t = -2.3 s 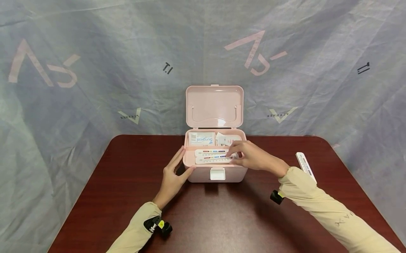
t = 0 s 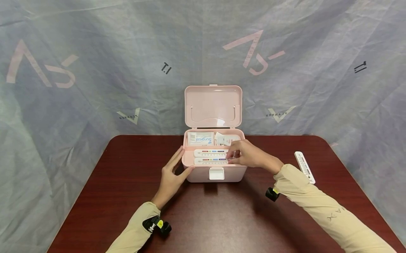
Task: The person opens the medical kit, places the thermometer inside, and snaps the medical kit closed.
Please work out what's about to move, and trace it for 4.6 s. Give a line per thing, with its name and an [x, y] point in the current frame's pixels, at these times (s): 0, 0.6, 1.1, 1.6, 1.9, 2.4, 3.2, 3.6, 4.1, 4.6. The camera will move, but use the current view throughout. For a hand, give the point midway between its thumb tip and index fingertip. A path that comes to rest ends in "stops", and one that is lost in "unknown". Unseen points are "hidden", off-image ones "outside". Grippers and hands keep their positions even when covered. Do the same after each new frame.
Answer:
right hand: [229, 162] [230, 158] [236, 154] [242, 154] [246, 154] [252, 156] [259, 158] [265, 159] [267, 161] [270, 161]

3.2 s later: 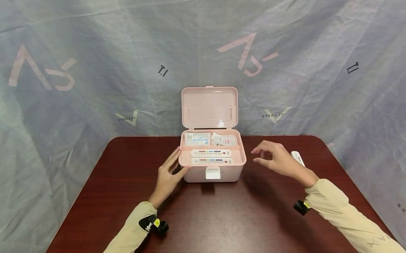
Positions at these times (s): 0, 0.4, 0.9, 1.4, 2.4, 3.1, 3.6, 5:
right hand: [254, 157] [259, 159] [262, 160] [265, 160] [270, 163] [274, 163] [277, 164] [292, 165]

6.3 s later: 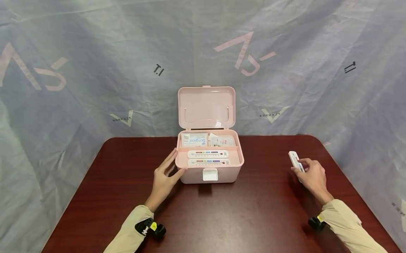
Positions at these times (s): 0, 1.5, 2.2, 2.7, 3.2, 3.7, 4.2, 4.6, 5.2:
white cased thermometer: [298, 164] [294, 166] [290, 164] [283, 161] [279, 159] [275, 158] [274, 157] stops
right hand: [296, 164] [300, 173] [298, 170] [294, 167] [291, 165] [289, 165] [287, 165] [285, 164] [282, 163]

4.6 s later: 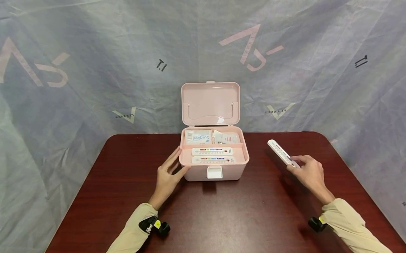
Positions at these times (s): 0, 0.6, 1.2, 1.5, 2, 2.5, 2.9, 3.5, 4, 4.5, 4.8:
white cased thermometer: [282, 154] [280, 153] [278, 153] [277, 153] [275, 153] [273, 152] [272, 151] [270, 150] [267, 147] [266, 148] [262, 148]
right hand: [292, 163] [288, 161] [287, 161] [286, 161] [285, 160] [283, 160] [282, 160] [280, 158] [278, 155] [276, 156] [274, 156]

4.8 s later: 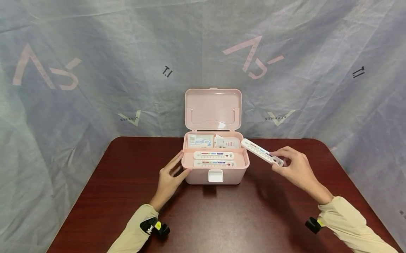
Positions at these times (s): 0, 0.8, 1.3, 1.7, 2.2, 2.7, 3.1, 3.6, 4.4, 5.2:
white cased thermometer: [262, 153] [255, 153] [251, 153] [247, 153] [240, 155] [234, 155] [231, 156] [225, 156] [217, 157] [215, 158]
right hand: [273, 161] [267, 161] [263, 160] [259, 160] [253, 160] [248, 160] [243, 159] [237, 158] [229, 159] [226, 160]

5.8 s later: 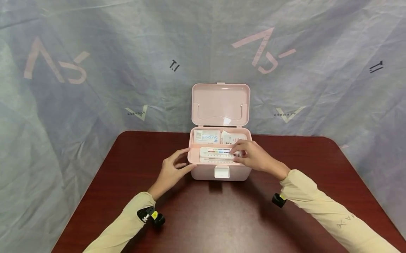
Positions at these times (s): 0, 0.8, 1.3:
right hand: [232, 157] [236, 153] [242, 146]

